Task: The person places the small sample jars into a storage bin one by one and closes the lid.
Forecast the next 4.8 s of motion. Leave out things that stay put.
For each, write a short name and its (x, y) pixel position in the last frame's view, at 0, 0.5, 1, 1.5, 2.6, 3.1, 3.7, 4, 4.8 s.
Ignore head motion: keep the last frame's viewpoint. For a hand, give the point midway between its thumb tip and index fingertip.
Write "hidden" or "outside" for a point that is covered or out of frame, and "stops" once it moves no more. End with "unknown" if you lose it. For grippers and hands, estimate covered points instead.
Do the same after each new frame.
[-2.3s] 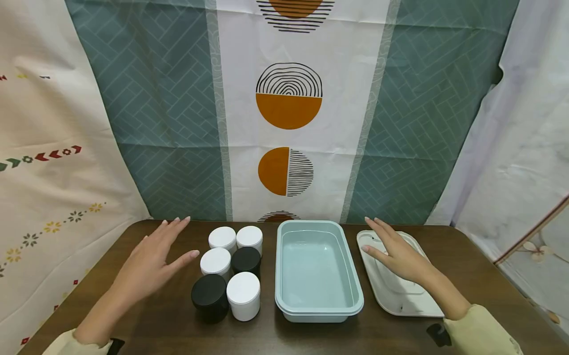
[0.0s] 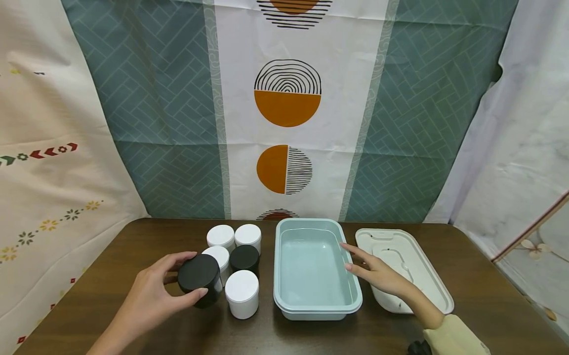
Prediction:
black jar: (201, 280) (240, 267) (285, 259) (314, 267) (330, 286) stops
left hand: (200, 274) (237, 261) (284, 253) (314, 260) (330, 283) (331, 286) (326, 283) (312, 273) (251, 273)

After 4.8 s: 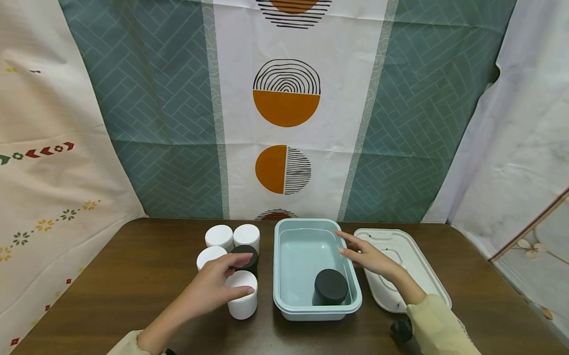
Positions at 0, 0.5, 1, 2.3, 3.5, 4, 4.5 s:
white jar: (242, 295) (242, 295) (241, 296) (263, 266) (303, 278) (300, 282) (298, 285)
left hand: (250, 274) (235, 284) (238, 289) (258, 261) (302, 274) (298, 280) (295, 285)

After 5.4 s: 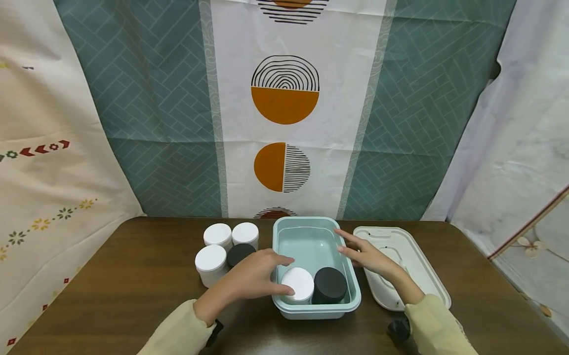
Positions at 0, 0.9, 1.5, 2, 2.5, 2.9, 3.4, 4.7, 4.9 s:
white jar: (212, 266) (212, 266) (212, 266) (212, 267) (204, 259) (209, 245) (250, 236) (318, 250) (320, 253)
left hand: (290, 278) (221, 254) (208, 260) (208, 261) (200, 252) (205, 239) (245, 230) (317, 246) (318, 250)

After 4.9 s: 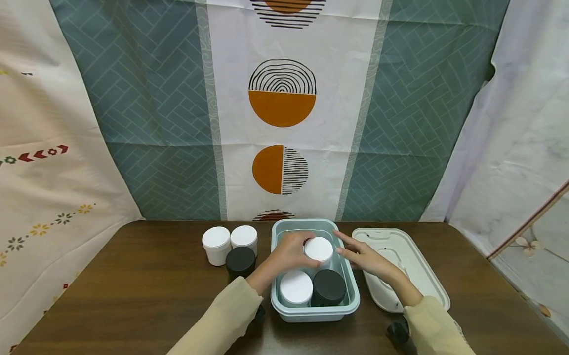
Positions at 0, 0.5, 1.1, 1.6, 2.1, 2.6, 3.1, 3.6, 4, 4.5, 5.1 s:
black jar: (240, 264) (240, 264) (240, 264) (240, 264) (240, 264) (240, 264) (240, 264) (241, 267) (241, 268) (241, 262) (250, 245)
left hand: (317, 252) (321, 255) (319, 258) (311, 255) (286, 247) (254, 250) (238, 253) (239, 259) (239, 260) (239, 256) (248, 237)

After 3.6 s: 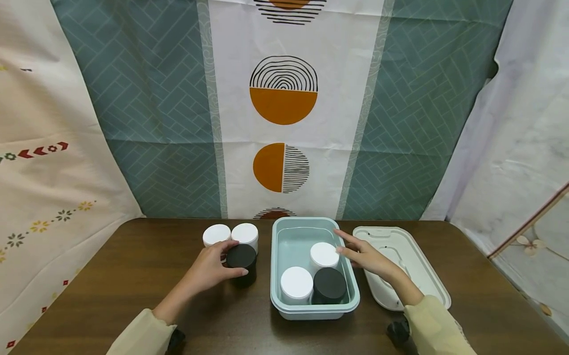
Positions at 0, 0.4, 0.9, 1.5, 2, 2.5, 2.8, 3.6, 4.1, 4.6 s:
black jar: (242, 265) (242, 265) (242, 260) (251, 243) (277, 235) (291, 241) (294, 246) (293, 257) stops
left hand: (239, 257) (240, 258) (240, 254) (249, 235) (274, 226) (289, 234) (292, 240) (292, 253) (289, 256) (274, 242)

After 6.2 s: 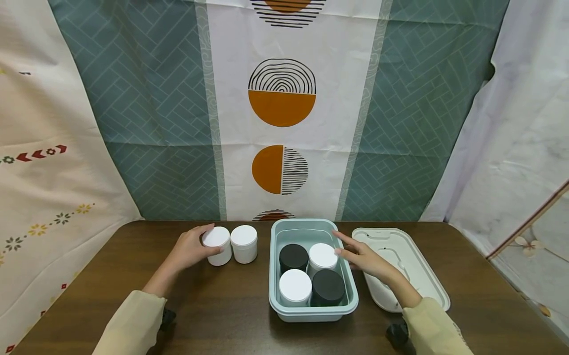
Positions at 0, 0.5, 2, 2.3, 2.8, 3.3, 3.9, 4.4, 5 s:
white jar: (217, 246) (214, 241) (280, 214) (296, 221) (310, 230) (315, 235) (313, 238) (319, 240) (319, 240)
left hand: (214, 238) (210, 232) (278, 205) (294, 212) (309, 224) (315, 232) (309, 236) (312, 242) (296, 229)

